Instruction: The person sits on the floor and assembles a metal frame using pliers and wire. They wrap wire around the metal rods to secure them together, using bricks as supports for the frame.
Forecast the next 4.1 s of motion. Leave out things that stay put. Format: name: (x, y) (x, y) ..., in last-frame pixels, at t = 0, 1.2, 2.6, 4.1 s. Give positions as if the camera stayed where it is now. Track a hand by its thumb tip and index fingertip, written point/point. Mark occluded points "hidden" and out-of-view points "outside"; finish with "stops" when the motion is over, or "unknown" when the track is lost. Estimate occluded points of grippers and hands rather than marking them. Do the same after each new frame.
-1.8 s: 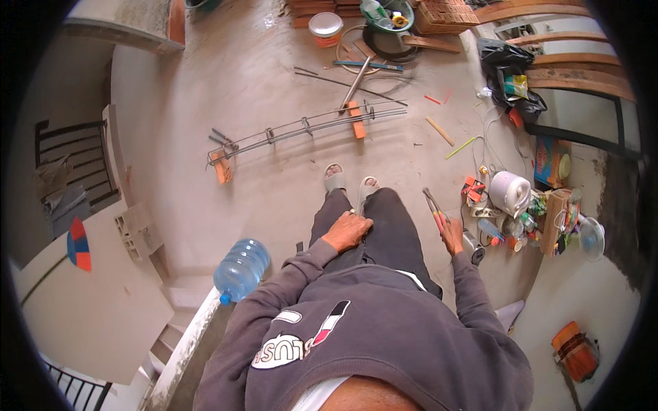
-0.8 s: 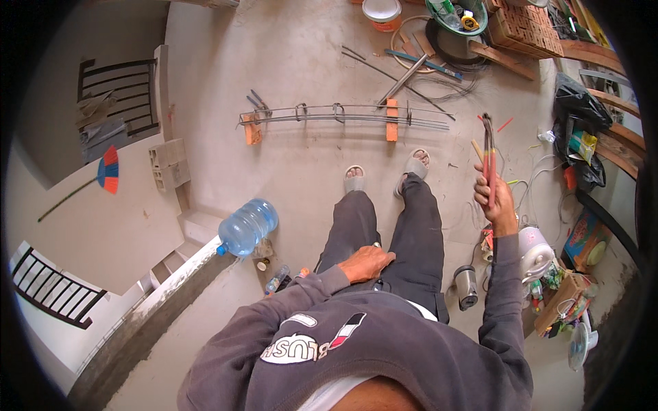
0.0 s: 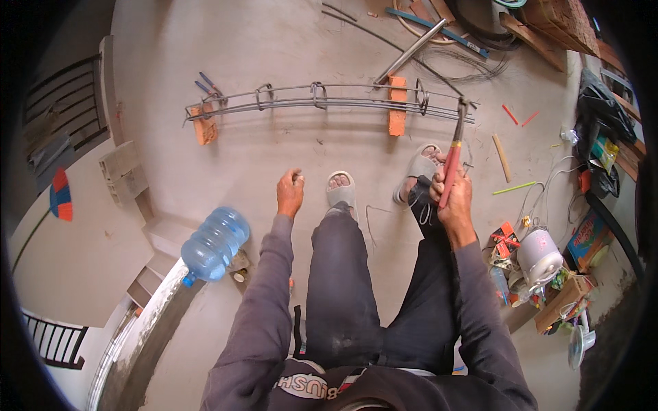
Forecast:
red-handled pincers: (453, 154) (528, 154) (462, 157) (450, 145)
left hand: (301, 177)/(298, 170) (312, 111)/(302, 105) (310, 109)/(301, 97) (278, 97)/(285, 93)
right hand: (449, 164)/(441, 156) (522, 172)/(513, 154) (465, 169)/(467, 167) (466, 104)/(461, 99)

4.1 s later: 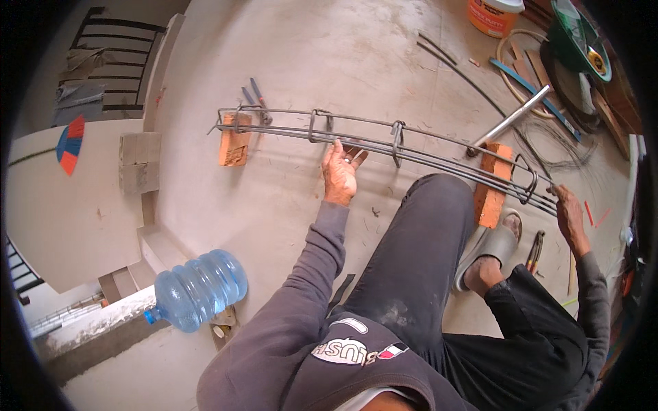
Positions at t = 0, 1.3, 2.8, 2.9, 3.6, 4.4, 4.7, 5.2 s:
steel rebar frame with stirrups: (396, 147) (388, 151) (365, 152) (365, 153) (385, 157) (413, 156) (416, 154) (418, 154)
left hand: (334, 140)/(344, 139) (311, 125)/(322, 113) (294, 136)/(308, 127) (293, 137)/(308, 128) (329, 154)/(328, 166) (491, 168)/(481, 163) (501, 171)/(489, 163) (506, 171)/(506, 161)
right hand: (559, 200)/(553, 193) (544, 206)/(545, 207) (527, 196)/(526, 196) (526, 195)/(526, 195) (525, 196)/(526, 194) (519, 189)/(516, 185) (511, 190)/(516, 192) (514, 187)/(517, 187)

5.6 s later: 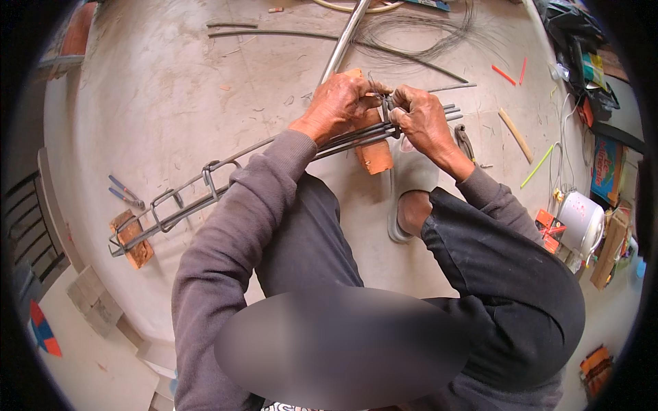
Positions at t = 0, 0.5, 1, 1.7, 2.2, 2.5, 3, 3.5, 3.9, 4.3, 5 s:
steel rebar frame with stirrups: (257, 156) (260, 153) (259, 155) (255, 158) (257, 156) (257, 158) (257, 155) (307, 154) (310, 152) (309, 153) (241, 175)
thin piece of tie wire: hidden (428, 78) (496, 107) (474, 86) (470, 92) (469, 107) (473, 97) (469, 98) (468, 97) (465, 95) hidden
left hand: (377, 100)/(385, 89) (379, 99)/(384, 90) (373, 96)/(387, 89) (369, 96)/(386, 90) (366, 95)/(383, 88) (367, 91)/(374, 84) (370, 93)/(366, 92) (367, 93)/(362, 94) (367, 96)/(363, 95) (368, 97)/(364, 96) (382, 93)/(376, 89)
right hand: (397, 111)/(400, 107) (437, 101)/(433, 86) (446, 119)/(444, 117) (426, 111)/(429, 115) (414, 109)/(418, 114) (414, 111)/(420, 114) (412, 112)/(413, 108) (406, 110)/(404, 100) (403, 113)/(399, 98) (404, 113)/(396, 95) (434, 123)/(422, 111)

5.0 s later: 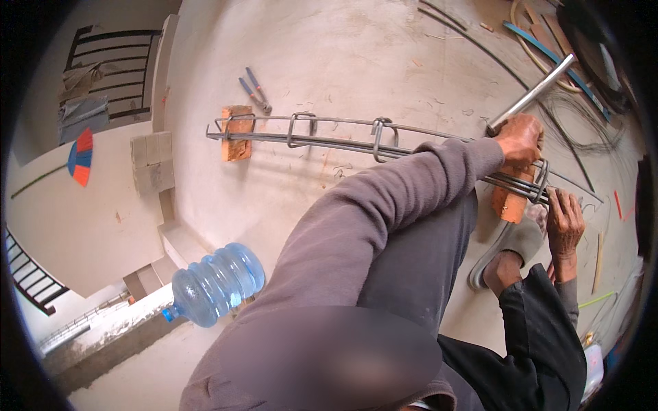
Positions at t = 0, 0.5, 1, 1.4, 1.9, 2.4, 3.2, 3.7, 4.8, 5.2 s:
steel rebar frame with stirrups: (385, 144) (382, 146) (380, 146) (381, 147) (394, 144) (464, 163) (430, 137) (435, 141) (463, 162) (463, 162)
thin piece of tie wire: hidden hidden (584, 190) (585, 189) (579, 189) (590, 181) (586, 196) (589, 177) (579, 191) (582, 191)
left hand: (533, 155)/(531, 149) (530, 153)/(528, 149) (527, 153)/(526, 147) (528, 153)/(527, 146) (520, 149)/(517, 143) (524, 147)/(520, 147) (524, 150)/(523, 143) (528, 153)/(529, 149) (523, 132)/(521, 129) (523, 151)/(525, 134)
right hand: (555, 206)/(553, 190) (552, 195)/(551, 186) (558, 191)/(558, 188) (564, 191)/(563, 189) (554, 192)/(553, 186) (548, 177)/(549, 174) (547, 170)/(548, 173) (549, 149)/(546, 146) (538, 171)/(537, 176) (542, 166)/(536, 166)

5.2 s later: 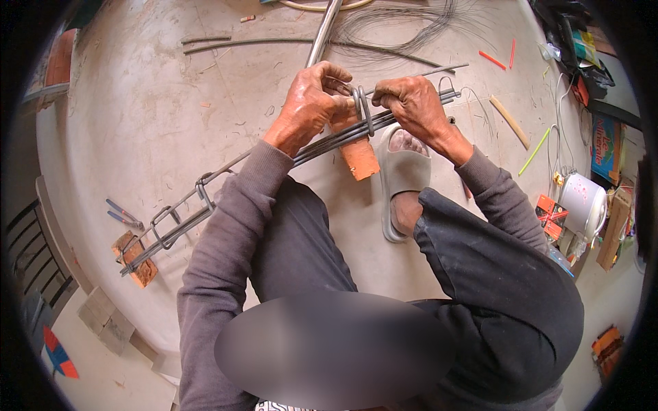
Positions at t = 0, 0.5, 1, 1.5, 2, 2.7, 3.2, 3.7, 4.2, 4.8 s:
thin piece of tie wire: (448, 84) (454, 82) (453, 111) (443, 155) (444, 156) (450, 115) (450, 107) (442, 97) (445, 111) (444, 118)
left hand: (350, 99)/(346, 80) (351, 100)/(348, 87) (338, 90)/(353, 89) (342, 89)/(349, 87) (342, 91)/(348, 88) (346, 89)/(344, 83) (343, 91)/(344, 90) (351, 97)/(348, 99) stops
right hand: (385, 95)/(379, 99) (401, 102)/(400, 104) (408, 144)/(409, 148) (395, 132)/(397, 143) (397, 135)/(397, 145) (382, 113)/(382, 117) (384, 106)/(386, 110) (379, 113)/(383, 116) (380, 115)/(386, 116) (384, 115)/(378, 102)

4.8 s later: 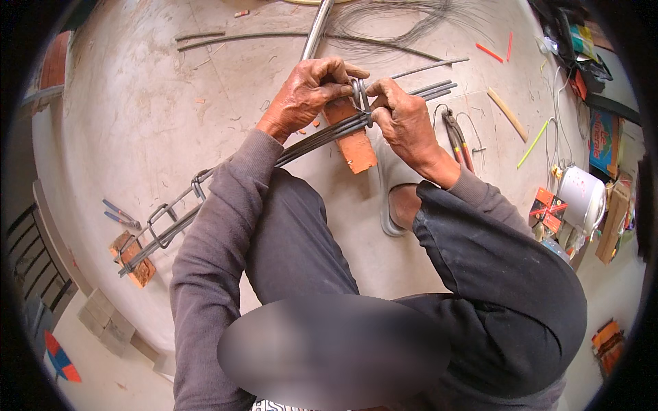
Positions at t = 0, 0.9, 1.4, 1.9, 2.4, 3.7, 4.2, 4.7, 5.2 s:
steel rebar frame with stirrups: (288, 153) (291, 153) (295, 151) stops
thin piece of tie wire: (442, 109) (439, 90) (443, 78) (446, 97) (449, 89) (376, 79) (380, 92) (386, 88) (389, 93)
right hand: (381, 106)/(375, 93) (369, 96)/(376, 98) (367, 75)/(374, 80) (367, 100)/(374, 103) (372, 85)/(378, 85) (385, 63)/(385, 61) (374, 83)/(380, 85) (410, 103)/(405, 83) (409, 92)/(405, 82)

